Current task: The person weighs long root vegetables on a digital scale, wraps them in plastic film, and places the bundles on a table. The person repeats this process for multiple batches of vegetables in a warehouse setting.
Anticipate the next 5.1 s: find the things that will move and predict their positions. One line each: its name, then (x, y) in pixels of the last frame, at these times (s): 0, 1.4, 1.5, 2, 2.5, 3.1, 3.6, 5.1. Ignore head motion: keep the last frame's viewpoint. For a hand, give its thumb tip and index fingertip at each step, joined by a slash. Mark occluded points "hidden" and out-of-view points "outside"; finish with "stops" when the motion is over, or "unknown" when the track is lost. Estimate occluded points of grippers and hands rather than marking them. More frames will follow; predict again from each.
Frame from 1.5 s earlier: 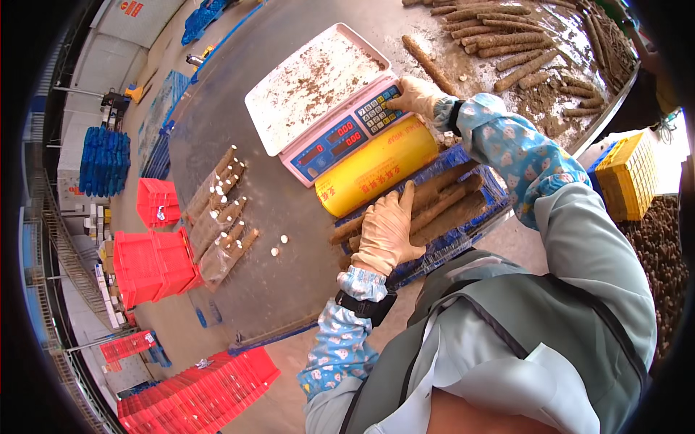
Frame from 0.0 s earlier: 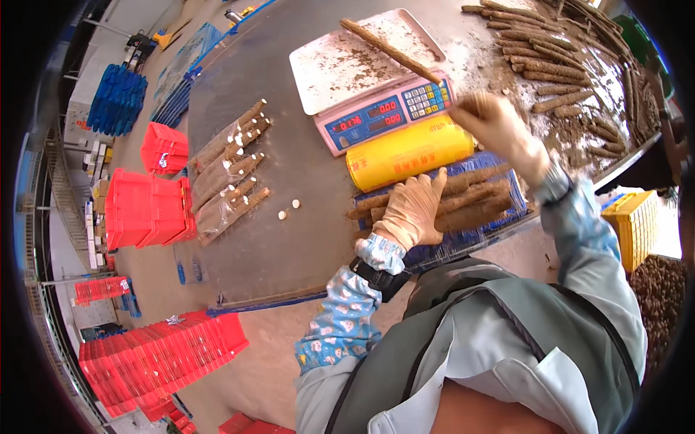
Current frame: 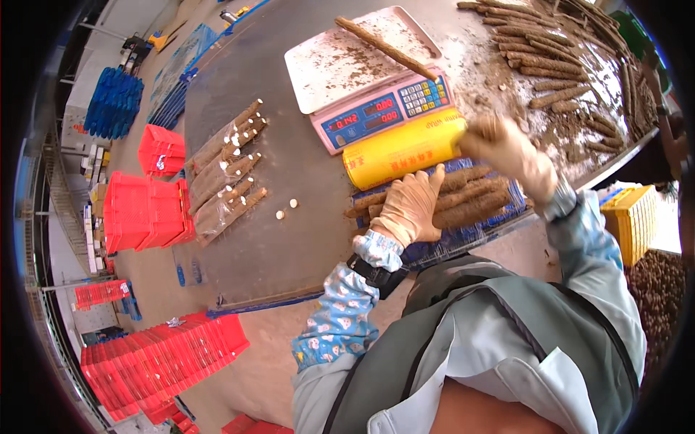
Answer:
bundle of brown yams for film wrapping: (434, 203) (449, 183) (451, 183) (450, 224) (412, 203) (438, 193) (439, 220) (432, 193)
left hand: (435, 231)/(435, 168) (430, 217)/(428, 147) (433, 208)/(432, 150) (447, 247)/(456, 210) (429, 228)/(417, 167) (431, 223)/(438, 182) (430, 250)/(423, 213) (412, 230)/(410, 177)
right hand: (458, 143)/(456, 138) (454, 200)/(439, 188) (441, 218)/(428, 192) (441, 229)/(441, 204) (435, 218)/(419, 195) (433, 208)/(421, 172) (449, 237)/(432, 212) (424, 228)/(404, 184)

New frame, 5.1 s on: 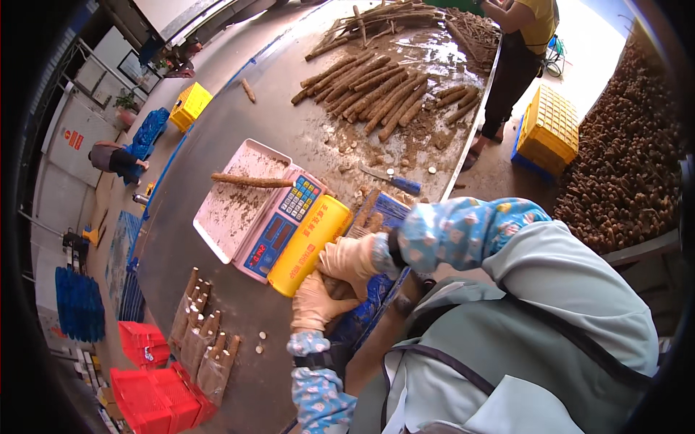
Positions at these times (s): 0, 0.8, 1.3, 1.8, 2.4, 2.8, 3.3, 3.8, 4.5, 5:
bundle of brown yams for film wrapping: (347, 266) (339, 286) (354, 293) (347, 269) (355, 277) (349, 284) (340, 278) (420, 320) (429, 312) (434, 314)
left hand: (352, 302)/(324, 267) (355, 306)/(329, 276) (363, 305)/(351, 287) (355, 299)/(326, 257) (362, 304)/(351, 283) (368, 300)/(344, 274) (358, 302)/(321, 267) (438, 333)/(398, 306) (437, 332)/(408, 308) (443, 334)/(417, 310)
right hand: (360, 295)/(324, 274) (365, 297)/(342, 282) (374, 296)/(342, 282) (355, 281)/(331, 267) (372, 287)/(349, 273) (372, 295)/(347, 272) (364, 287)/(331, 276) (443, 325)/(416, 313) (426, 307)/(418, 298) (436, 296)/(425, 285)

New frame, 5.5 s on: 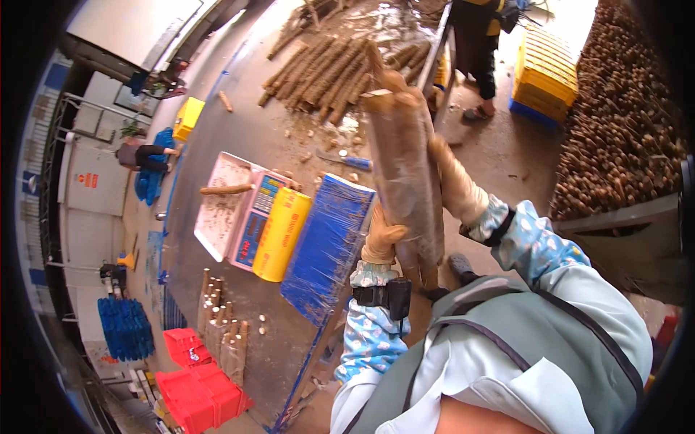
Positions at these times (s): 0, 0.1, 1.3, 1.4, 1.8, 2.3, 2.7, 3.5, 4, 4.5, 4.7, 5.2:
bundle of brown yams for film wrapping: (406, 174) (370, 164) (221, 404) (209, 410) (194, 402) (197, 374) (208, 372) (255, 372) (240, 363) stops
left hand: (407, 231)/(405, 186) (372, 229)/(372, 172) (249, 373)/(230, 369) (229, 392)/(221, 371) (221, 389)/(210, 366) (209, 407)/(195, 383) (214, 397)/(219, 381) (250, 382)/(260, 371) (243, 359)/(254, 375) (240, 364)/(249, 382) (245, 362)/(251, 370) (226, 187)/(212, 201)
right hand: (435, 150)/(399, 139) (409, 210)/(375, 152) (269, 388)/(225, 385) (262, 394)/(221, 396) (244, 379)/(216, 390) (272, 278)/(265, 269) (298, 298)/(290, 291) (302, 308)/(295, 300) (297, 314)/(293, 305) (289, 302)/(284, 292) (300, 289)/(296, 280) (323, 213)/(316, 210)

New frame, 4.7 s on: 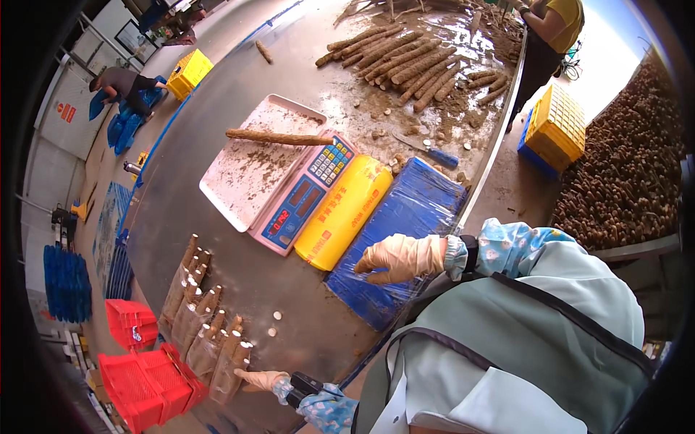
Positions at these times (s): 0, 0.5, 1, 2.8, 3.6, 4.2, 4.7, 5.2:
long thin brown yam: (279, 138) (276, 146) (242, 161) (231, 191) (246, 172) stops
bunch of loose brown yams: (417, 67) (417, 67) (417, 67) (417, 67) (417, 67) (440, 59) (440, 62) (445, 66)
short brown yam piece: (445, 89) (445, 89) (445, 89) (445, 89) (446, 91) (438, 102) stops
left hand: (233, 366)/(235, 374) (280, 133)/(246, 147) (248, 154)/(236, 153) (235, 188)/(215, 182) (418, 101)/(401, 80) (419, 86)/(387, 69) (422, 94)/(389, 85) (437, 81)/(428, 86)
right hand: (370, 282)/(359, 271) (423, 197)/(408, 192) (451, 159)/(441, 157) (372, 151)/(373, 121) (442, 91)/(440, 98) (437, 96)/(434, 103) (433, 85)/(428, 98) (435, 86)/(428, 101)

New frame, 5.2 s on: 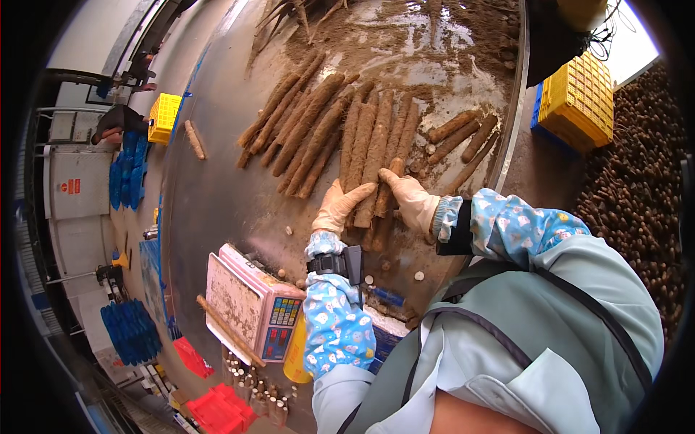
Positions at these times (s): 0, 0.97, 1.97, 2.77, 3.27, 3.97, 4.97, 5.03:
bunch of loose brown yams: (376, 157) (218, 315) (229, 302) (232, 317) stops
thick long brown yam: (375, 155) (218, 305) (227, 307) (272, 281) (331, 228) (334, 206) (371, 203) (371, 203)
short brown yam piece: (389, 187) (237, 330) (238, 307) (317, 283) (364, 235) (381, 215) (319, 281) (298, 296)
left hand: (370, 184)/(367, 174) (231, 341)/(226, 320) (233, 325)/(224, 324) (310, 319)/(270, 320) (365, 281)/(336, 272) (353, 256)/(326, 243) (286, 261)/(292, 253) (272, 276)/(274, 268)
right hand: (378, 167)/(377, 179) (223, 324)/(228, 317) (234, 308)/(238, 303) (307, 274)/(307, 273) (351, 225)/(348, 223) (363, 215)/(363, 201) (311, 288)/(303, 275) (293, 302)/(288, 294)

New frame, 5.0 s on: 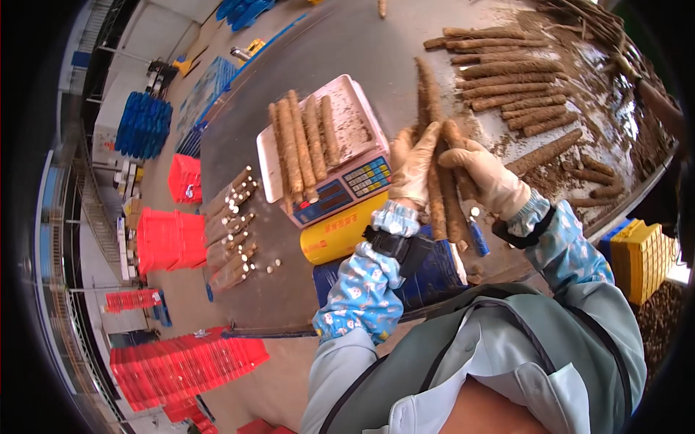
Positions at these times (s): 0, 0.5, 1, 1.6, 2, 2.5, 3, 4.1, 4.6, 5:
short brown yam piece: (458, 158) (321, 135) (332, 116) (297, 128) stops
small brown yam piece: hidden hidden hidden hidden hidden hidden (598, 177) (598, 177) (596, 149) (515, 165)
left hand: (435, 125)/(431, 124) (295, 143)/(289, 135) (268, 226)/(266, 214) (279, 270)/(279, 262) (282, 258)/(282, 249) (287, 235)/(289, 225) (288, 228)/(292, 213) (303, 220)/(303, 208) (310, 232)/(309, 219) (318, 240)/(314, 226)
right hand: (441, 160)/(434, 153) (304, 138)/(304, 135) (310, 124)/(310, 115) (308, 130)/(287, 129) (366, 138)/(362, 139) (480, 184)/(466, 201) (468, 215)/(465, 217) (548, 193)/(548, 198) (592, 173)/(595, 158) (520, 175)/(527, 168)

